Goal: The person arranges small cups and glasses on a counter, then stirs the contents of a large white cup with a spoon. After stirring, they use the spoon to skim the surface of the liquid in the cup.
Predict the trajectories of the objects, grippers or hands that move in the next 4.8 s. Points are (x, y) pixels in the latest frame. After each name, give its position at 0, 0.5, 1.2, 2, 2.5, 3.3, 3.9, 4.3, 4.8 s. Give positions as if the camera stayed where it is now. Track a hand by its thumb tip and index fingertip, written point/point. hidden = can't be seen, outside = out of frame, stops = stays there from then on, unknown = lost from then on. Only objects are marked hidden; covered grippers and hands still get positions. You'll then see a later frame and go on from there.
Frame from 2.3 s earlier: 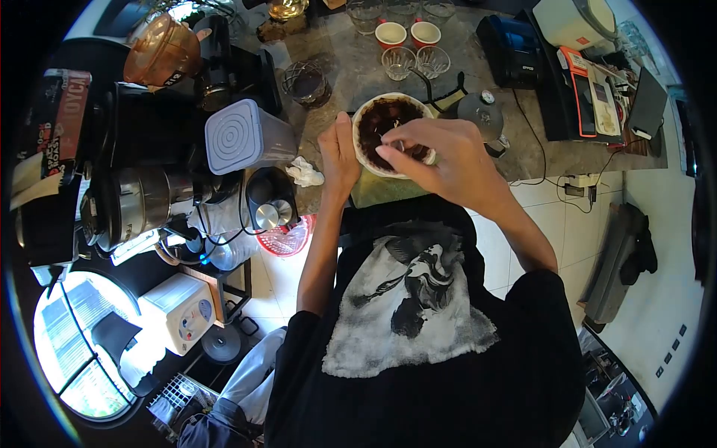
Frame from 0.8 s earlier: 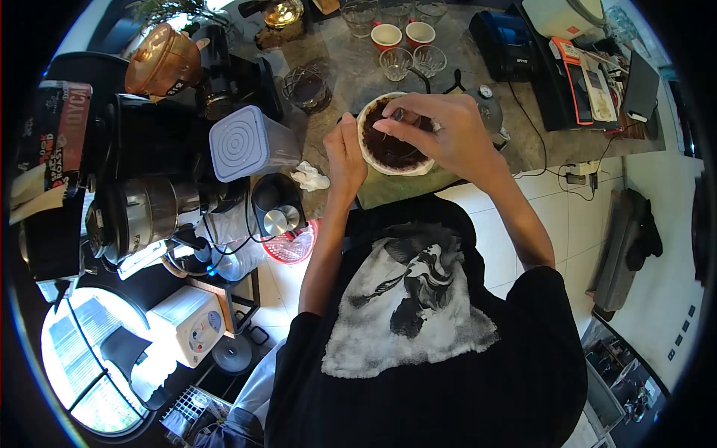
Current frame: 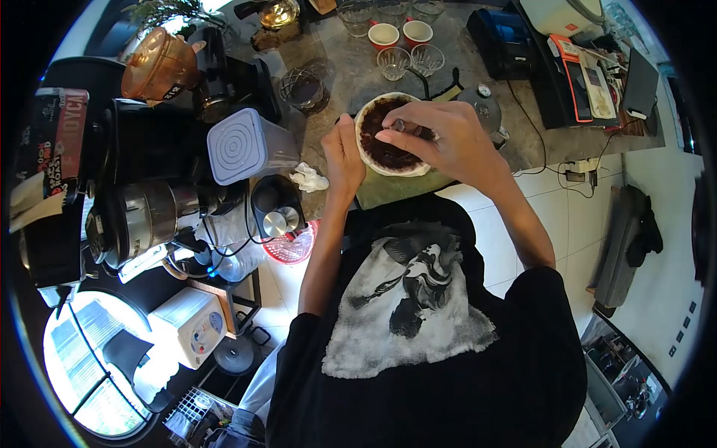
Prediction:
metal spoon: (397, 128) (397, 137) (390, 115) (389, 121) (384, 113) (390, 114) (394, 112) stops
right hand: (385, 142)/(390, 123) (387, 152)/(393, 134) (380, 125)/(386, 107) (377, 134)/(387, 116) (374, 127)/(381, 109) (382, 122)/(391, 107) (389, 117)/(400, 101) (390, 113)/(401, 106) (389, 110)/(403, 103)

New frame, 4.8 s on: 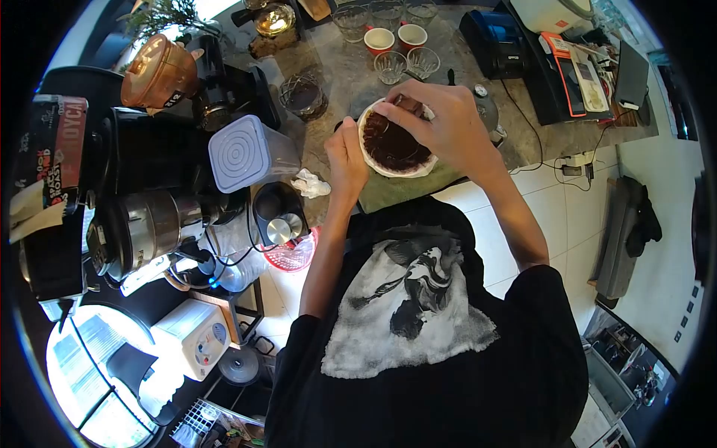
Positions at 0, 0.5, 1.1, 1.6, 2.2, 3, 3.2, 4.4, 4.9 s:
metal spoon: (391, 113) (398, 102) (392, 109) (396, 105) (404, 105) (406, 109) (401, 104) (422, 102) (432, 99)
right hand: (382, 113)/(395, 105) (389, 98)/(402, 92) (382, 108)/(394, 97) (387, 101)/(399, 91) (400, 101)/(412, 94) (411, 102)/(418, 92) (407, 96)/(415, 85) (425, 96)/(431, 87) (437, 93)/(450, 87)

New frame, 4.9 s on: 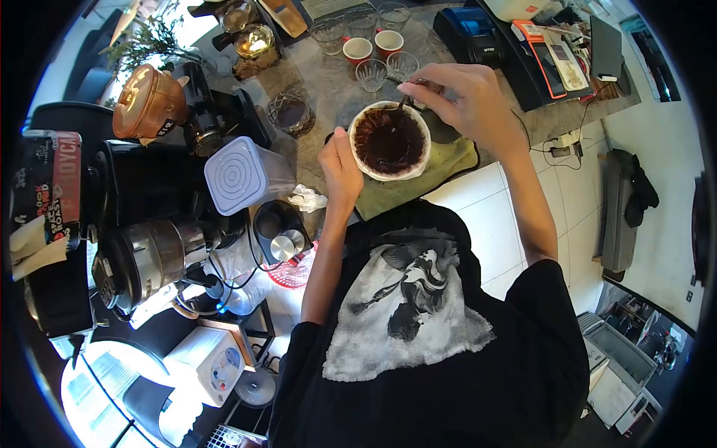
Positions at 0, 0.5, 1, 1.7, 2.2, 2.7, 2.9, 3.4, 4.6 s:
right hand: (407, 93)/(420, 85) (410, 92)/(420, 85) (406, 93)/(416, 87) (392, 98)/(401, 90) (404, 85)/(421, 81) (408, 83)/(428, 80) (403, 95)/(419, 91) (414, 86)/(430, 85) (411, 96)/(429, 93)

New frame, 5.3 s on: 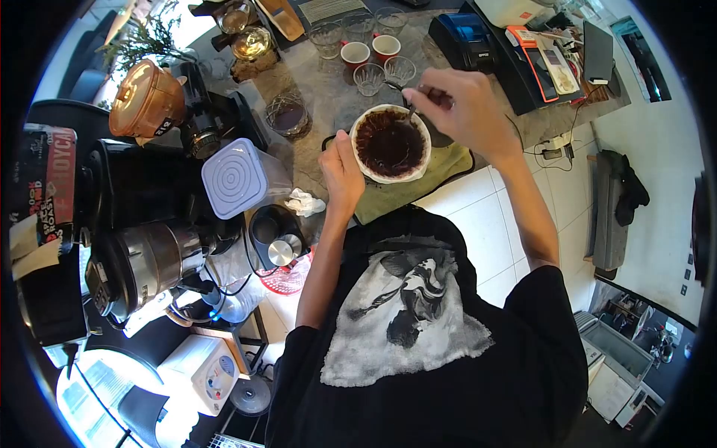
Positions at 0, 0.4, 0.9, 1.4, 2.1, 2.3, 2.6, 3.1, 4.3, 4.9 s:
right hand: (411, 96)/(430, 95) (404, 94)/(424, 94) (398, 105)/(416, 102) (411, 89)/(428, 88) (406, 91)/(424, 89) (407, 99)/(426, 97) (402, 102)/(420, 97) (420, 87)/(439, 87) (407, 87)/(428, 88) (401, 98)/(420, 97)

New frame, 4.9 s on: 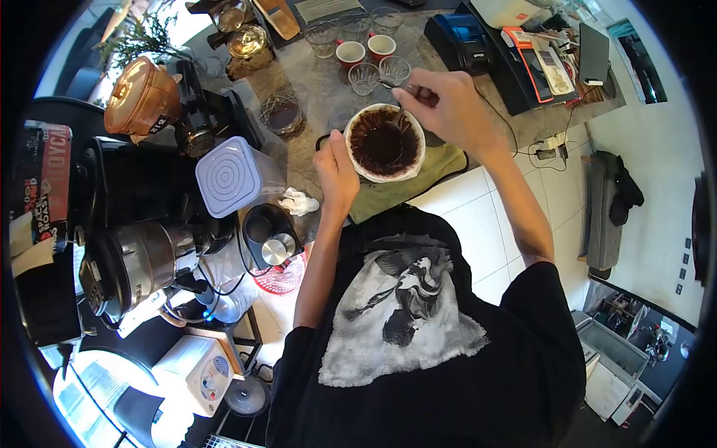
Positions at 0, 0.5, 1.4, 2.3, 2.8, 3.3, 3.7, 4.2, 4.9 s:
metal spoon: (402, 110) (403, 108) (403, 106) (415, 107) (411, 107) (419, 108) (404, 119) (413, 118) (408, 114)
right hand: (398, 96)/(417, 95) (402, 93)/(421, 93) (403, 92)/(422, 90) (414, 86)/(429, 86) (409, 86)/(423, 85) (422, 82)/(439, 84) (404, 101)/(419, 100) (423, 91)/(433, 97) (422, 98)/(415, 98)

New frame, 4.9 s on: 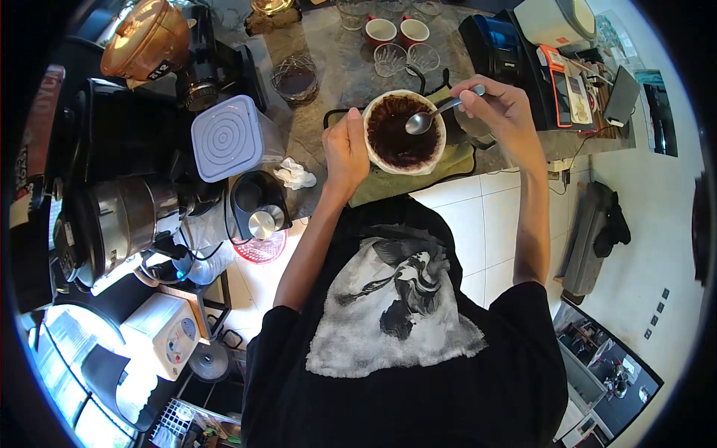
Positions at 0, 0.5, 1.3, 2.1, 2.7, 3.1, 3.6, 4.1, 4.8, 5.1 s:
metal spoon: (441, 110) (441, 113) (434, 110) (429, 111) (421, 114) (430, 114) (420, 122) (417, 123) (426, 112) (437, 107)
right hand: (460, 98)/(451, 95) (451, 99)/(448, 99) (427, 98)/(435, 96) (424, 103)/(435, 100) (418, 105)/(426, 97) (427, 106)/(437, 100) (410, 116)/(417, 105) (409, 116)/(417, 106) (421, 107)/(428, 97) (431, 99)/(439, 93)

